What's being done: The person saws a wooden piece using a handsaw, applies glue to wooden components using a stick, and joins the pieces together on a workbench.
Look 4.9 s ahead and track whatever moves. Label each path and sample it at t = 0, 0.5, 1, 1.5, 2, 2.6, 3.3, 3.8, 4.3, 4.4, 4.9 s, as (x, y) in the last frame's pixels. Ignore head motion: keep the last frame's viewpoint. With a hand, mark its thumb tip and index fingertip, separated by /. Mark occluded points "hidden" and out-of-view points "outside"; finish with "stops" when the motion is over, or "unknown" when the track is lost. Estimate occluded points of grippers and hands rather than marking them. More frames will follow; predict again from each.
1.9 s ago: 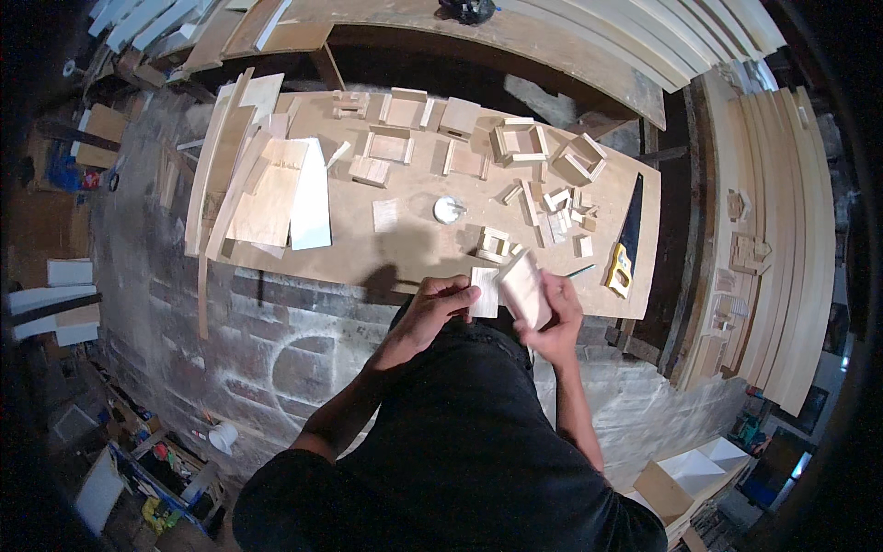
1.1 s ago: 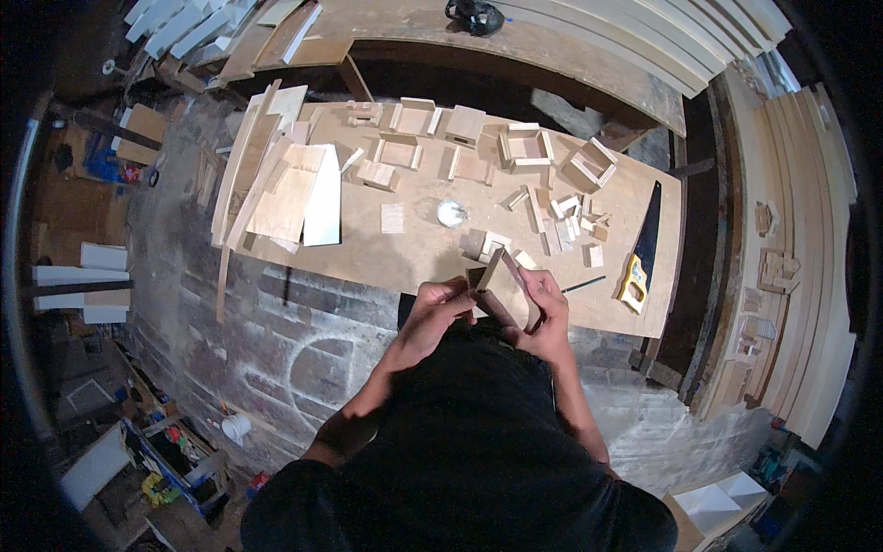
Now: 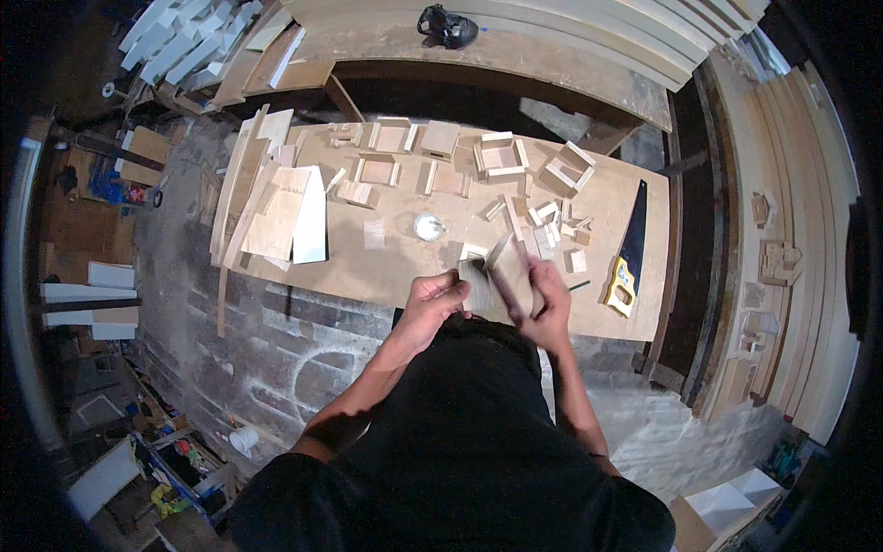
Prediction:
wooden sanding block with reddish sandpaper: (512, 277) (505, 263) (471, 255) (465, 242) (425, 257) (421, 279) (427, 280) (409, 292) (451, 260) (441, 292) (462, 301)
small rectangular plywood piece: (475, 286) (466, 279) (442, 274) (415, 257) (401, 276) (380, 278) (351, 281) (363, 273) (396, 296) (393, 290) (397, 316)
left hand: (467, 289)/(478, 288) (460, 281)/(466, 287) (438, 267)/(442, 271) (399, 252)/(411, 266) (394, 279)/(410, 283) (378, 290)/(392, 266) (367, 294)/(329, 215) (362, 301)/(373, 252) (395, 325)/(401, 267) (397, 323)/(401, 262) (403, 335)/(414, 294)
right hand: (504, 313)/(516, 263) (507, 302)/(515, 255) (472, 295)/(487, 234) (458, 286)/(487, 223) (428, 290)/(452, 234) (433, 313)/(439, 253) (429, 329)/(439, 256) (405, 335)/(430, 259) (435, 310)/(476, 241) (430, 341)/(455, 263) (463, 343)/(473, 284)

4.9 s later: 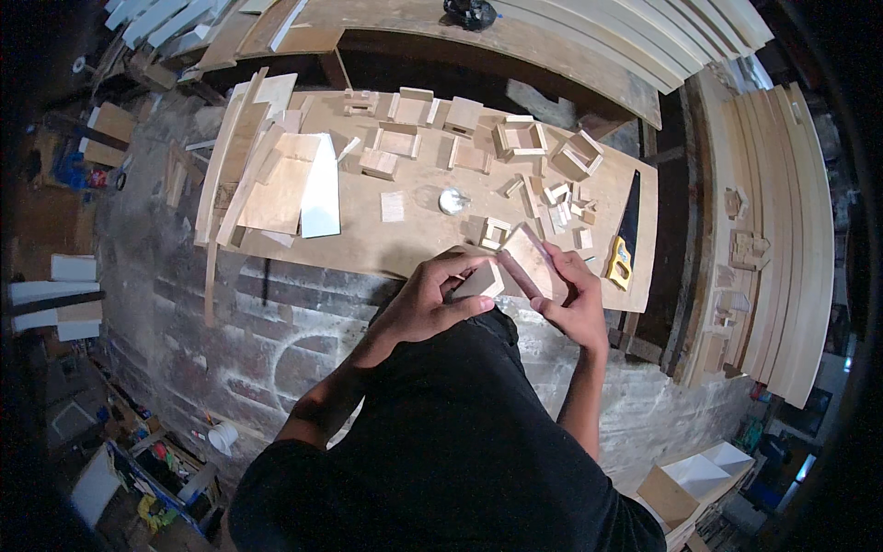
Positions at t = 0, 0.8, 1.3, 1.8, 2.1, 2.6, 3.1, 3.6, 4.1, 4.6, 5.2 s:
wooden sanding block with reddish sandpaper: (533, 266) (482, 249) (444, 235) (415, 260) (429, 277) (448, 293) (459, 298) (476, 257) (504, 241) (508, 265) (530, 262)
small rectangular plywood piece: (479, 282) (448, 250) (428, 253) hidden hidden hidden hidden (445, 274) (466, 268) (482, 264) (496, 262)
left hand: (488, 301)/(493, 260) (452, 272)/(451, 262) (432, 258)/(449, 262) (401, 258)/(419, 253) (396, 273)/(421, 266) (418, 279)/(432, 281) (431, 289)/(445, 284) (424, 273)/(443, 268) (453, 261)/(465, 268) (469, 255)/(482, 264) (481, 255)/(497, 259)
right hand: (535, 307)/(543, 251) (482, 289)/(495, 237) (446, 267)/(465, 206) (421, 295)/(441, 231) (435, 308)/(454, 248) (461, 324)/(474, 265) (463, 325)/(478, 266) (466, 304)/(480, 252) (487, 274)/(515, 231) (501, 294)/(521, 259) (520, 288)/(536, 255)

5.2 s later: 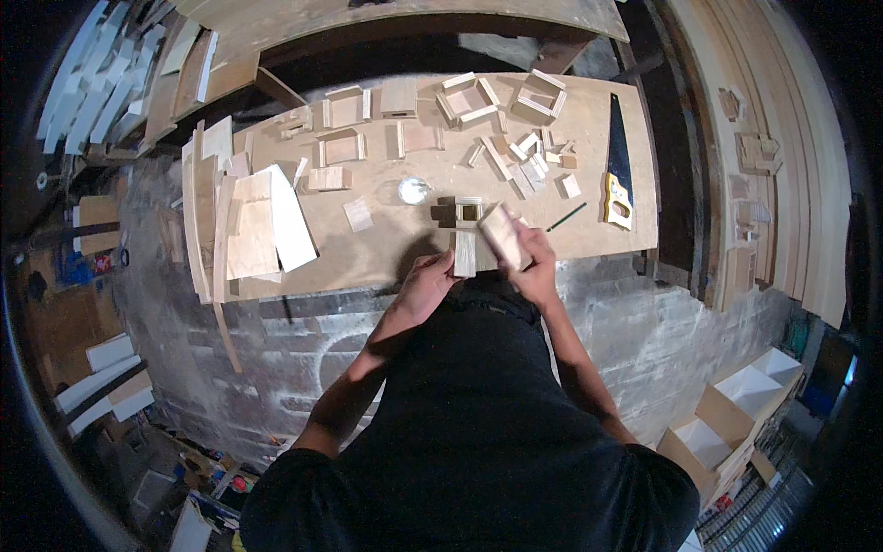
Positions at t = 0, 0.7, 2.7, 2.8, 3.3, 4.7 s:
wooden sanding block with reddish sandpaper: (505, 239) (502, 220) (493, 247) (506, 227) (509, 265) (541, 234)
small rectangular plywood piece: (465, 253) (486, 251) (484, 275) (486, 265) hidden (504, 268)
left hand: (446, 249)/(466, 248) (473, 259)/(472, 253) (465, 258)/(474, 247) (474, 254)/(486, 242) (485, 256)/(502, 248) (490, 254)/(509, 248)
right hand: (501, 269)/(510, 230) (504, 254)/(505, 212) (511, 271)/(505, 231) (512, 255)/(517, 218) (527, 286)/(518, 241) (540, 271)/(542, 226)

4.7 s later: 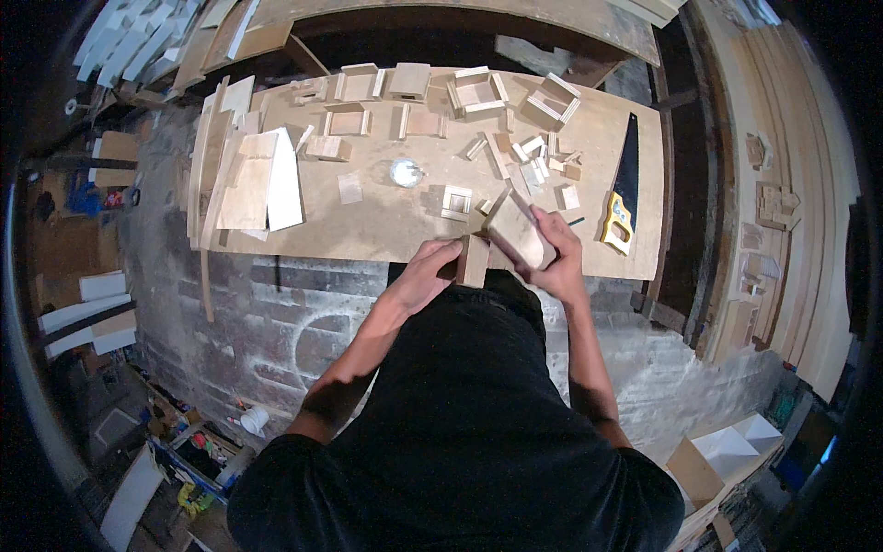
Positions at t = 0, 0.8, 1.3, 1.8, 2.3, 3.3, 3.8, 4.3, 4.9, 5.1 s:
wooden sanding block with reddish sandpaper: (519, 232) (508, 243) (514, 250) (499, 263) (489, 257) (479, 262) (507, 205) (477, 256) (494, 213) (493, 208)
small rectangular plywood piece: (473, 261) (455, 259) (469, 270) (448, 257) (469, 287) (465, 267) (463, 257) (457, 249) (450, 240) (449, 239)
left hand: (460, 242)/(482, 242) (448, 247)/(465, 229) (471, 275)/(457, 207) (460, 281)/(448, 224) (462, 277)/(459, 235) (439, 239)/(460, 227) (450, 247)/(468, 229) (451, 239)/(470, 221) (439, 224)/(458, 211) (437, 225)/(458, 212)
right hand: (511, 271)/(521, 224) (508, 282)/(519, 223) (516, 296)/(521, 232) (507, 307)/(513, 245) (504, 297)/(507, 232) (496, 302)/(485, 250) (512, 242)/(514, 197) (499, 295)/(483, 230) (502, 248)/(503, 205) (496, 242)/(499, 196)

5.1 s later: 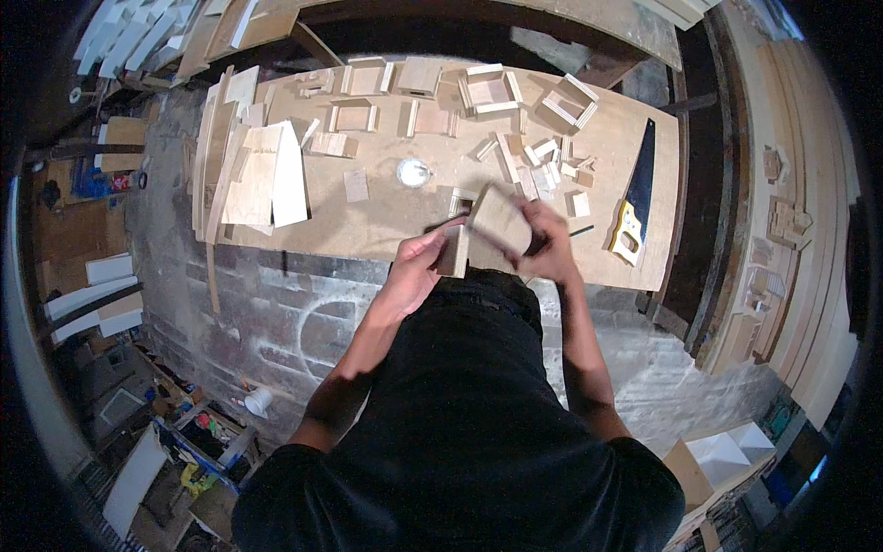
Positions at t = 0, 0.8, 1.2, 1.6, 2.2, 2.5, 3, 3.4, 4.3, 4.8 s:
wooden sanding block with reddish sandpaper: (501, 222) (496, 209) (479, 220) (443, 248) (551, 236) (547, 226) (538, 231) stops
small rectangular plywood piece: (454, 251) (435, 245) (405, 253) (383, 264) (381, 253) (409, 251) (433, 241) (412, 234) (356, 224) (345, 221)
left hand: (442, 237)/(464, 223) (422, 232)/(443, 221) (398, 243)/(400, 201) (390, 250)/(380, 189) (376, 239)/(385, 230) (398, 237)/(405, 232) (425, 237)/(428, 227) (387, 224)/(395, 216) (351, 222)/(356, 209) (335, 217)/(343, 197)
right hand: (502, 256)/(507, 208) (499, 242)/(506, 191) (486, 259)/(488, 198) (454, 283)/(461, 227) (539, 244)/(574, 238) (534, 240)/(568, 226) (438, 253)/(442, 246) (412, 234)/(418, 216) (438, 175)/(449, 179) (436, 173)/(447, 178)

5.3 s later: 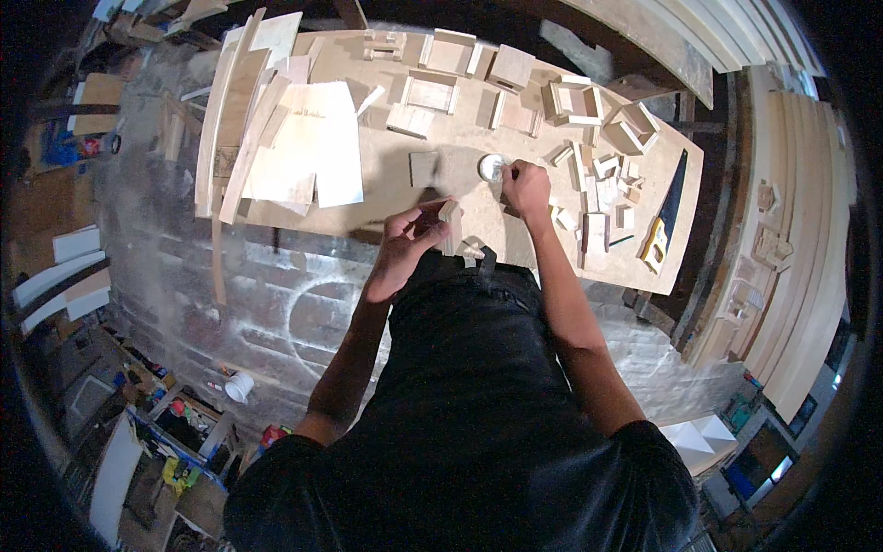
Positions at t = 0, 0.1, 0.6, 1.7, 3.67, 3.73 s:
small rectangular plywood piece: (450, 228) (450, 230) (448, 235) (471, 203) (555, 227) (554, 224)
thin wooden glue stick: (501, 168) (502, 168) (499, 169) (523, 162) (603, 215) (602, 216)
left hand: (449, 226)/(450, 203) (446, 224)/(452, 206) (437, 226)/(450, 210) (454, 193)/(473, 187) (529, 205)/(558, 196) (527, 202)/(555, 189)
right hand: (504, 168)/(511, 172) (504, 167)/(511, 172) (501, 168)/(506, 173) (539, 166)/(535, 168) (624, 228)/(633, 211) (624, 232)/(633, 215)

